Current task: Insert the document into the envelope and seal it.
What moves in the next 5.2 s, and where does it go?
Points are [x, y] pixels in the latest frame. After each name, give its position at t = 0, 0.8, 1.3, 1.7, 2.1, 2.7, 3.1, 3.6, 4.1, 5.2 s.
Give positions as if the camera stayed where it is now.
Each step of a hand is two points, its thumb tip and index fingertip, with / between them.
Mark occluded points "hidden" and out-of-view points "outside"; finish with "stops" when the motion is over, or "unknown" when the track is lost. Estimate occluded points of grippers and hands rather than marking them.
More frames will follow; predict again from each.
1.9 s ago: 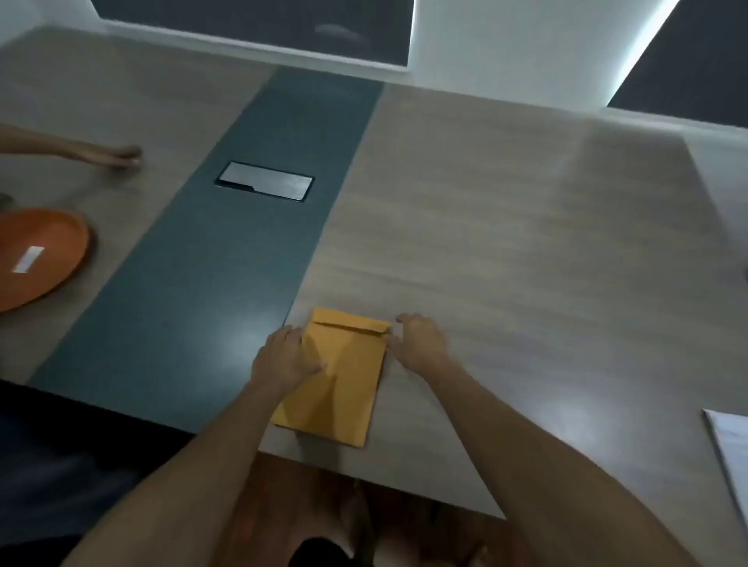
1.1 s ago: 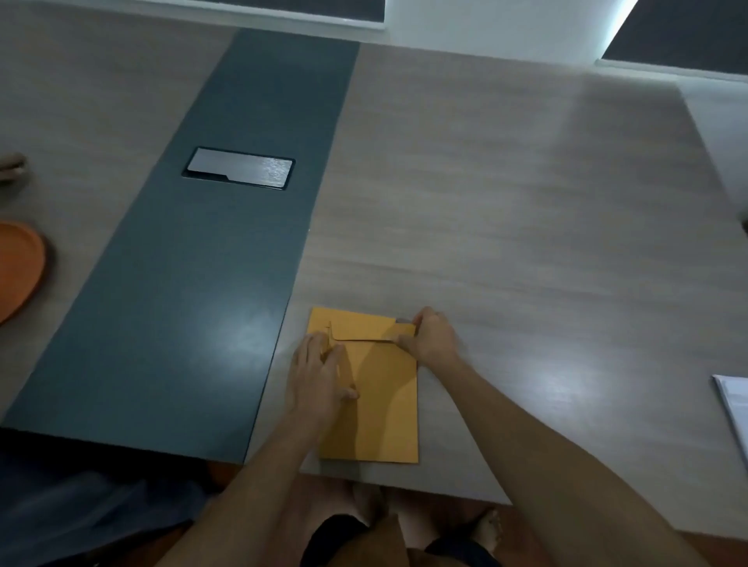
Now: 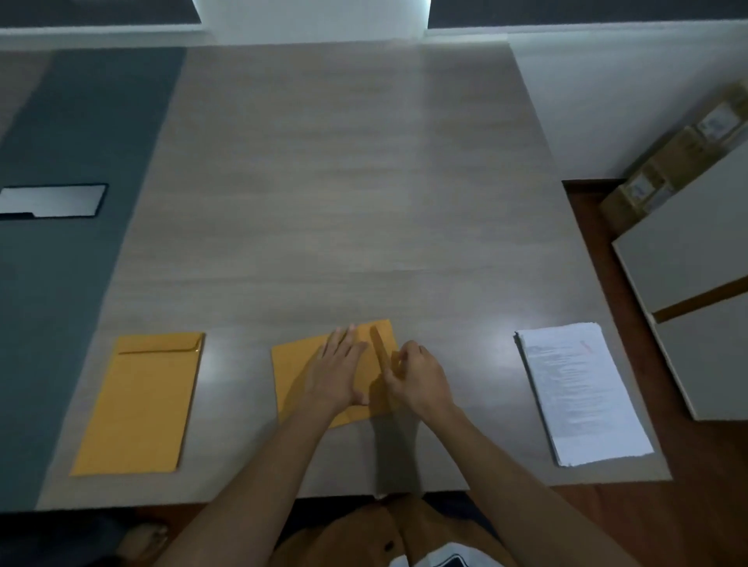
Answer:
white printed document: [582, 392] [582, 392] [582, 392] [560, 388] [558, 390] [564, 389] [523, 339] [400, 341] [406, 348] [442, 368]
left hand: [371, 398]/[365, 339] [386, 402]/[382, 341] [459, 356]/[450, 337] [562, 362]/[545, 333] [559, 362]/[548, 330] [563, 361]/[563, 348] [510, 346]/[498, 328] [366, 372]/[365, 353] [356, 374]/[350, 349] [414, 392]/[371, 356]
right hand: [386, 368]/[402, 362] [412, 378]/[412, 356] [494, 366]/[508, 344] [588, 405]/[625, 386] [591, 410]/[624, 394] [595, 409]/[628, 392] [592, 358]/[618, 346] [440, 358]/[451, 343] [432, 361]/[443, 347] [453, 378]/[462, 364]

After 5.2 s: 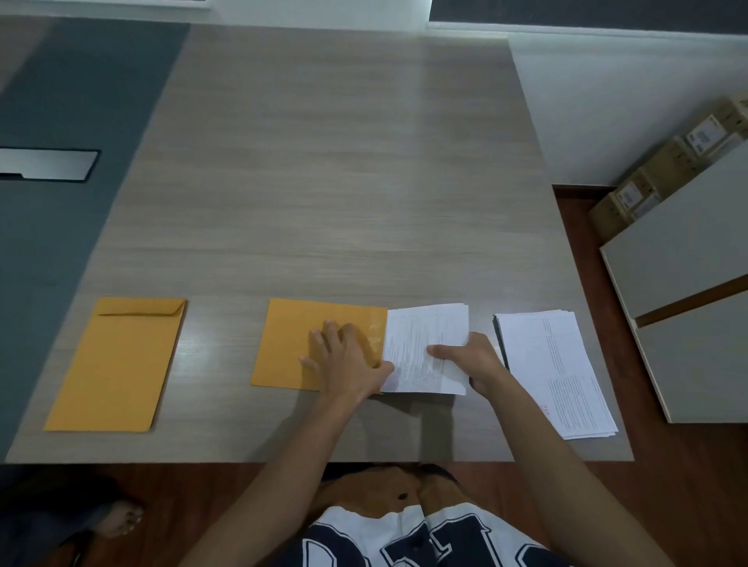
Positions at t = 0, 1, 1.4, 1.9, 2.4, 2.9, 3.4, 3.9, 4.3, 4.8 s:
yellow envelope: [321, 346] [336, 354] [343, 360] [340, 359] [332, 359] [332, 359] [332, 359] [330, 355] [340, 372] [346, 373]
white adhesive backing strip: [408, 346] [408, 346] [408, 346] [408, 346] [408, 346] [410, 354] [412, 352] [431, 283] [434, 289] [436, 287]
left hand: [390, 365]/[351, 330] [373, 402]/[389, 306] [383, 406]/[398, 311] [380, 402]/[390, 306] [383, 390]/[382, 324] [391, 367]/[398, 312] [392, 366]/[398, 311] [386, 347]/[373, 294] [373, 323]/[343, 292] [351, 322]/[341, 281]
right hand: [428, 352]/[438, 340] [417, 344]/[416, 342] [408, 346]/[408, 352] [404, 341]/[394, 352] [414, 342]/[413, 344] [410, 345]/[412, 328] [419, 324]/[418, 327] [454, 285]/[455, 280] [459, 284]/[460, 283] [382, 327]/[391, 295]

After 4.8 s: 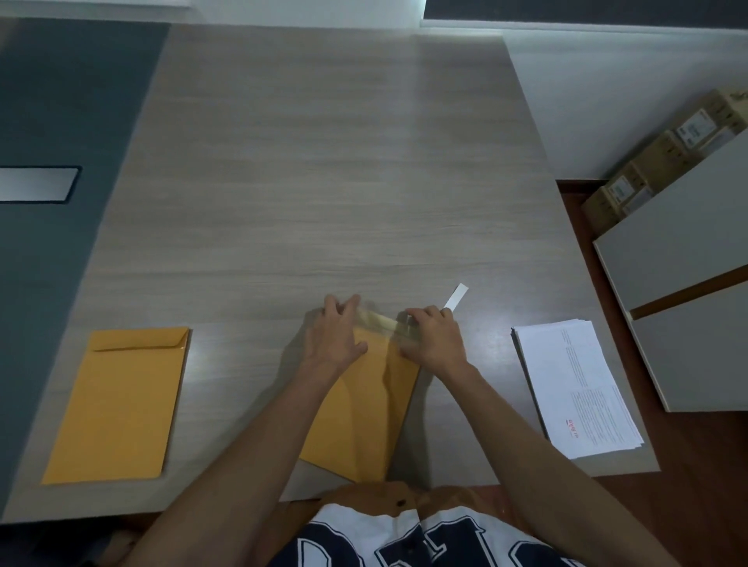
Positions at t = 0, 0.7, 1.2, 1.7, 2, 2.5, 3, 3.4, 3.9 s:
yellow envelope: [365, 397] [350, 403] [358, 404] [364, 388] [353, 347] [347, 314] [341, 286] [344, 269] [346, 266]
left hand: [367, 344]/[354, 301] [345, 370]/[355, 341] [346, 373]/[353, 340] [393, 388]/[366, 326] [382, 344]/[351, 290] [376, 309]/[344, 259] [368, 277]/[338, 251] [371, 265]/[344, 237] [363, 262]/[338, 237]
right hand: [400, 349]/[406, 313] [374, 373]/[379, 351] [420, 376]/[418, 362] [414, 355]/[412, 341] [457, 322]/[454, 307] [444, 308]/[449, 297] [442, 307]/[451, 295] [445, 307]/[452, 297] [435, 310]/[440, 294]

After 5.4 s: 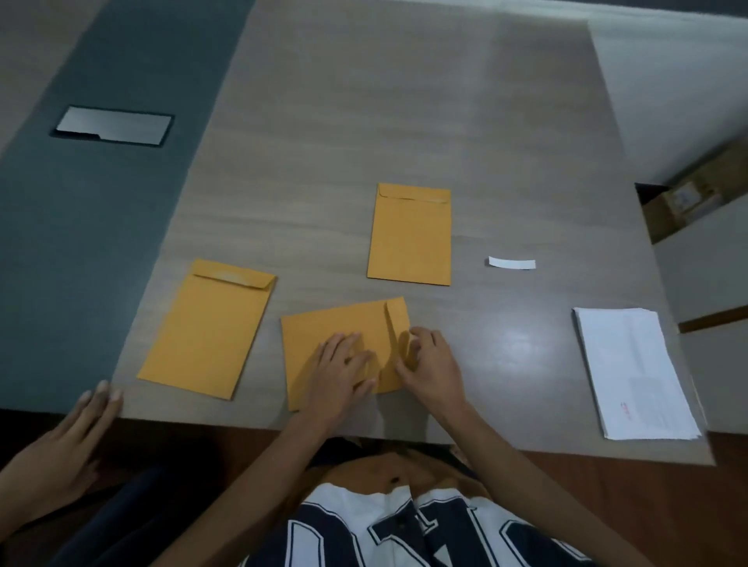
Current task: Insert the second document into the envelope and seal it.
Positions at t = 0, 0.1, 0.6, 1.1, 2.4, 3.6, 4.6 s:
yellow envelope: [345, 353] [352, 354] [365, 354] [370, 353] [370, 353] [370, 353] [362, 351]
white printed document: [633, 373] [633, 373] [633, 373] [633, 373] [632, 376] [430, 334] [499, 355]
left hand: [372, 379]/[367, 359] [380, 383]/[373, 362] [416, 375]/[401, 330] [470, 342]/[456, 313] [627, 334]/[620, 325] [396, 358]/[388, 343] [442, 365]/[382, 320]
right hand: [397, 357]/[410, 332] [412, 360]/[421, 336] [447, 362]/[446, 337] [509, 346]/[513, 332] [634, 399]/[661, 386] [464, 345]/[467, 328] [528, 356]/[532, 339]

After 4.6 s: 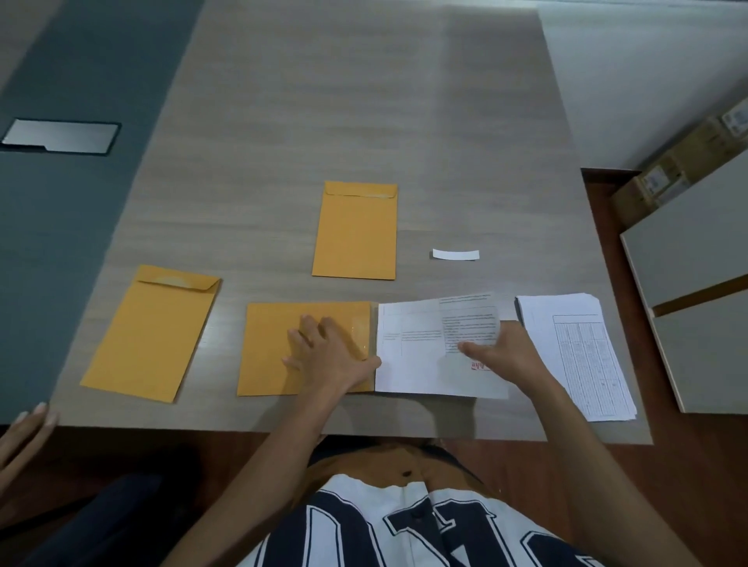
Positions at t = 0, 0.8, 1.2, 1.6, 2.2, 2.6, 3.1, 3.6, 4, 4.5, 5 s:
yellow envelope: [306, 348] [308, 346] [310, 343] [317, 342] [315, 355] [325, 353] [338, 354] [333, 355] stops
white printed document: [441, 346] [417, 342] [407, 337] [404, 337] [402, 344] [405, 345] [403, 352] hidden hidden hidden hidden
left hand: [381, 359]/[326, 317] [380, 363]/[331, 318] [363, 386]/[350, 298] [359, 384]/[370, 290] [366, 397]/[371, 301] [375, 396]/[380, 299] [385, 399]/[394, 299] [380, 398]/[381, 316] [390, 356]/[390, 304] stops
right hand: [461, 346]/[468, 328] [424, 346]/[427, 329] [416, 333]/[416, 326] [407, 335]/[404, 327] [402, 342]/[400, 334] [409, 334]/[409, 334] [399, 341]/[399, 344] [408, 337]/[408, 342] [409, 331]/[410, 312] [409, 321]/[414, 317] [411, 315]/[413, 315]

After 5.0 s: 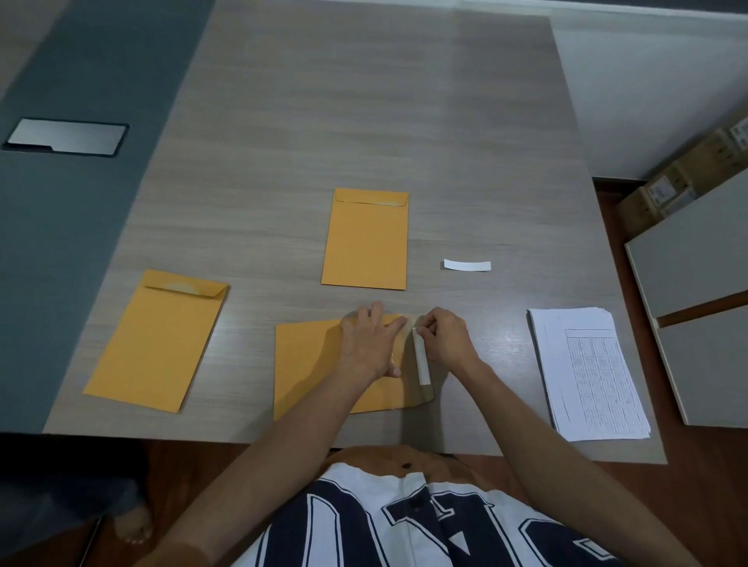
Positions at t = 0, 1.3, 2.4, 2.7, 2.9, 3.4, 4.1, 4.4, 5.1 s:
yellow envelope: [341, 367] [339, 367] [364, 249] [369, 243] [374, 245] [366, 238] stops
white adhesive backing strip: [422, 357] [456, 245] [475, 237] stops
left hand: [401, 369]/[399, 313] [389, 360]/[366, 311] [354, 207]/[337, 207] [356, 208]/[344, 199] [355, 213]/[340, 178] [340, 201]/[350, 183] [361, 185]/[349, 188] [363, 192]/[349, 188] [353, 196]/[345, 188]
right hand: [422, 326]/[424, 326] [482, 249]/[483, 248] [414, 213]/[421, 205] [397, 204]/[417, 185] [396, 203]/[415, 179] [387, 187]/[400, 190] [378, 188]/[392, 187] [381, 194]/[400, 188] [380, 195]/[392, 187]

